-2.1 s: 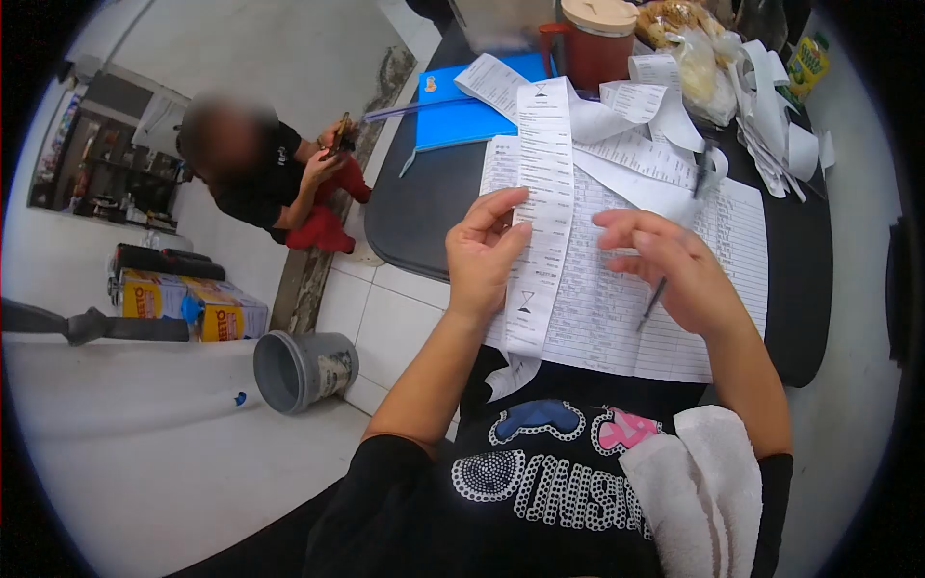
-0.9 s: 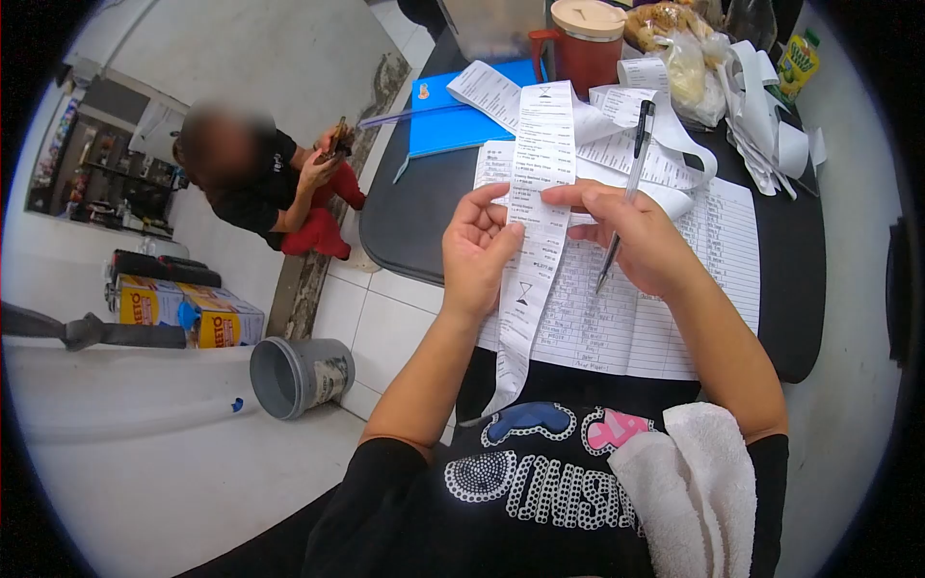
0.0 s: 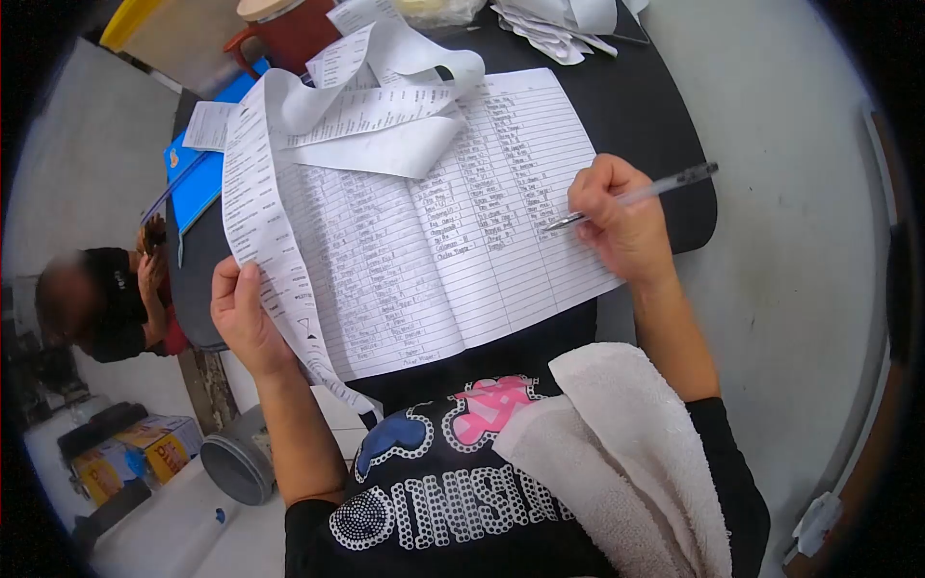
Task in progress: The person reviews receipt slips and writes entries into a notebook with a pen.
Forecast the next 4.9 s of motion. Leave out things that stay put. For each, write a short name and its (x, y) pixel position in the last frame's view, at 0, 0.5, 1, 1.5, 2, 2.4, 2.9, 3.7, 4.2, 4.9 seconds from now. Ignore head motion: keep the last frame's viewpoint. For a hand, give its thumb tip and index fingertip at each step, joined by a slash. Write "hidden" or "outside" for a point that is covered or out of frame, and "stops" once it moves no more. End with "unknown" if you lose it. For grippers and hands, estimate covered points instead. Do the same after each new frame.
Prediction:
clear pen with black cap: (633, 197) (644, 220) (637, 225) (640, 224) (644, 225) (644, 225) (646, 227) (648, 228) (645, 229) (649, 217)
right hand: (577, 189)/(591, 204) (569, 211)/(592, 231) (563, 217)/(585, 235) (566, 214)/(591, 234) (570, 213)/(594, 234) (571, 214)/(596, 233) (573, 212)/(598, 234) (580, 212)/(604, 232) (581, 210)/(609, 232) (576, 208)/(599, 223)

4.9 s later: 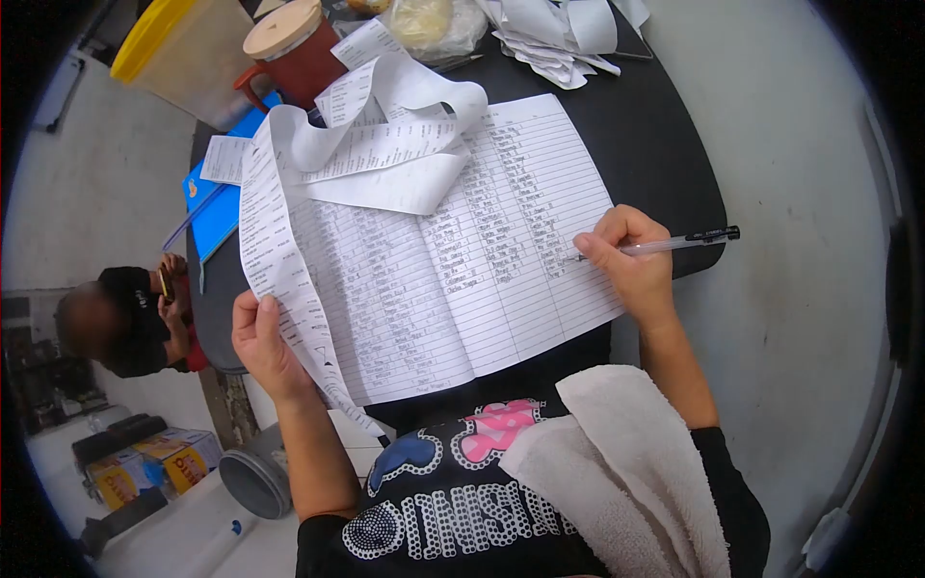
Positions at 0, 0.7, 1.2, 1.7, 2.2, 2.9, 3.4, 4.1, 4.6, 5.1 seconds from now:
clear pen with black cap: (653, 246) (662, 248) (656, 252) (659, 250) (663, 249) (663, 249) (667, 214) (606, 123) stops
right hand: (581, 240)/(603, 253) (596, 236)/(619, 258) (589, 238)/(612, 259) (594, 236)/(615, 258) (595, 228)/(613, 248) (592, 230)/(611, 251) (601, 195)/(621, 222) (545, 127)/(570, 144) (538, 128)/(565, 147) (539, 131)/(565, 149)

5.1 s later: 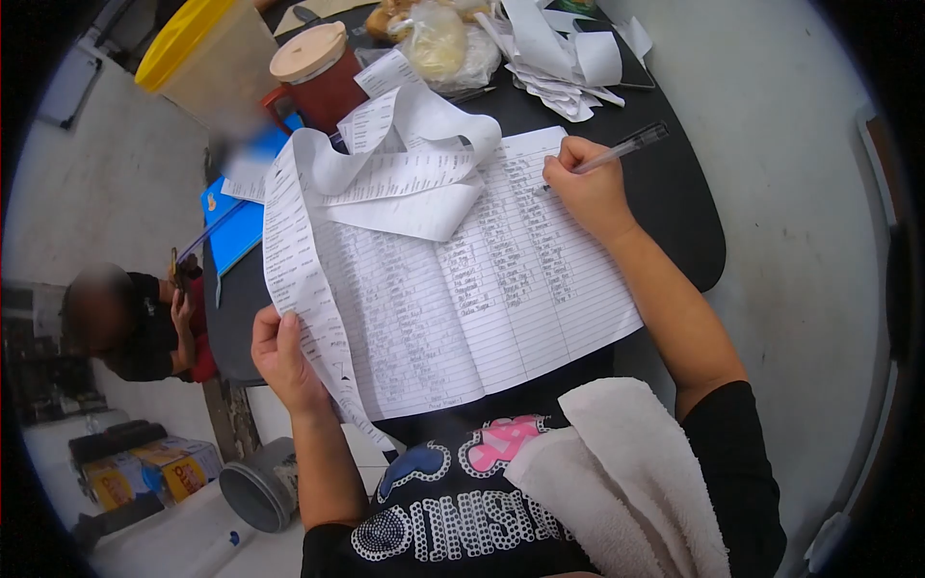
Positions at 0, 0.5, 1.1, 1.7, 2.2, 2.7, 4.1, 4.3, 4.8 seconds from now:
long white receipt strip: (291, 250) (294, 259) (284, 271) (286, 251) (282, 234) (285, 212) (280, 209) (276, 201) (275, 190)
clear pen with black cap: (604, 159) (586, 190) (374, 268) (382, 237) (390, 244) (384, 232) (388, 252) (383, 229) (381, 201)
left hand: (289, 316)/(292, 311) (294, 309)/(292, 308) (269, 315)/(290, 308) (291, 313)/(298, 307) (309, 312)/(315, 307) stops
right hand: (548, 161)/(571, 178) (490, 149)/(480, 169) (305, 287)/(309, 262) (304, 259)/(313, 234) (311, 262)/(319, 232) (310, 248)/(322, 215) (313, 272)/(327, 236) (307, 252)/(324, 216) (297, 227)/(318, 193)

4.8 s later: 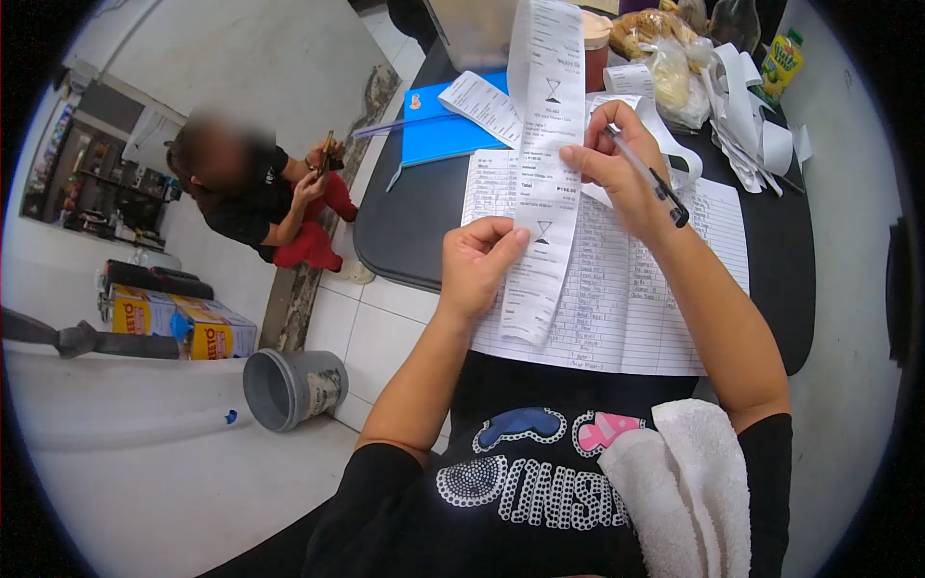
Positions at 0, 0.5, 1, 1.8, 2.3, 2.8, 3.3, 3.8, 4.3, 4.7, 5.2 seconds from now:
long white receipt strip: (552, 116) (553, 151) (556, 144) (552, 141) (544, 147) (550, 145) (531, 143) stops
clear pen with black cap: (646, 173) (646, 181) (655, 149) (643, 180) (634, 185) (639, 180) (794, 239) (773, 327) (768, 330) stops
left hand: (524, 233)/(529, 230) (520, 234)/(527, 231) (542, 258)/(538, 233) (540, 256)/(536, 223) (530, 243)/(530, 223) (530, 240)/(533, 222) (499, 233)/(505, 228) stops
right hand: (567, 154)/(593, 139) (568, 161)/(591, 144) (575, 130)/(597, 115) (567, 160)/(592, 137) (559, 164)/(582, 145) (564, 162)/(589, 146) (782, 198)/(742, 212) (728, 306)/(739, 317) (724, 304)/(733, 324) stops

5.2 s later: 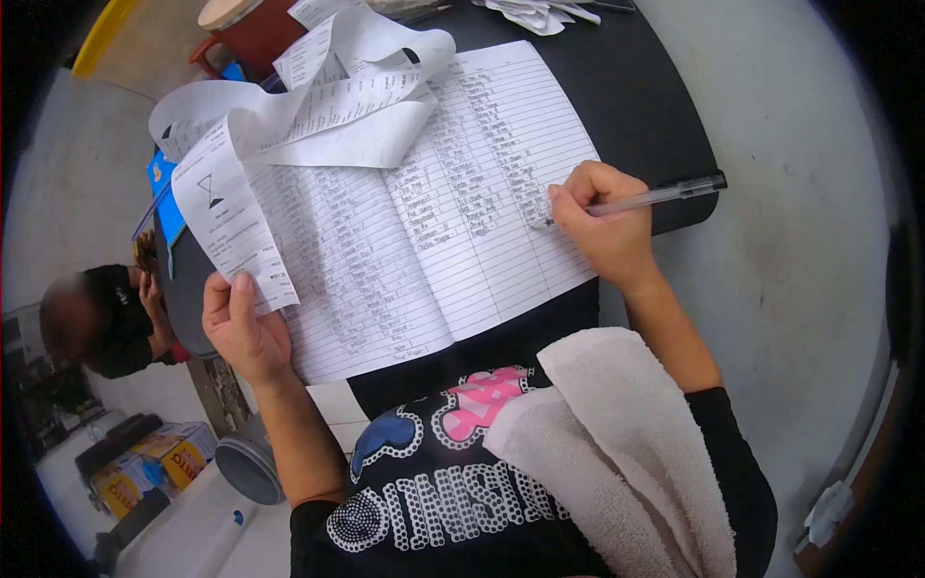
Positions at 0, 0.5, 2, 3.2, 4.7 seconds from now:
clear pen with black cap: (636, 199) (633, 202) (643, 200) (657, 195) (637, 210)
right hand: (553, 195)/(578, 214) (550, 199)/(577, 216) (564, 193)/(592, 213) (581, 187)/(604, 210) (558, 202)/(587, 222)

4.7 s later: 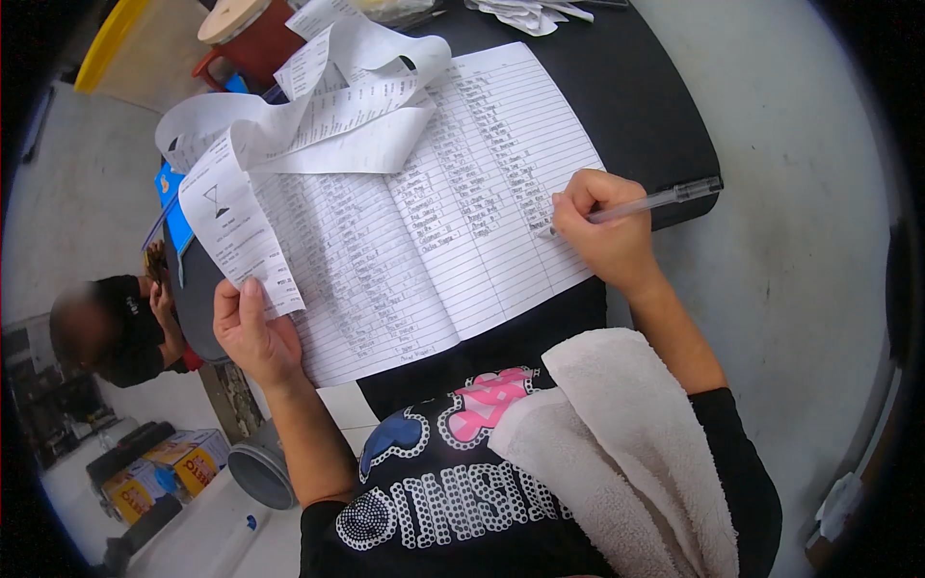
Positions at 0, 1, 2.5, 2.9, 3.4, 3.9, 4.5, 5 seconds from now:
long white receipt strip: (224, 172) (222, 171) (226, 163) (227, 163) (213, 180) (198, 188) (192, 189) (193, 181)
clear pen with black cap: (636, 205) (644, 207) (658, 197) (654, 200) (648, 191) (652, 191) stops
left hand: (243, 286)/(244, 274) (242, 286)/(243, 275) (241, 283)/(243, 275) (241, 284)/(243, 276) (247, 281)/(248, 272) (257, 285)/(233, 255) (260, 291)/(242, 254) (248, 291)/(244, 262)
right hand: (557, 200)/(586, 219) (566, 200)/(594, 217) (581, 191)/(606, 211) (576, 191)/(601, 210) (582, 168)/(610, 194) stops

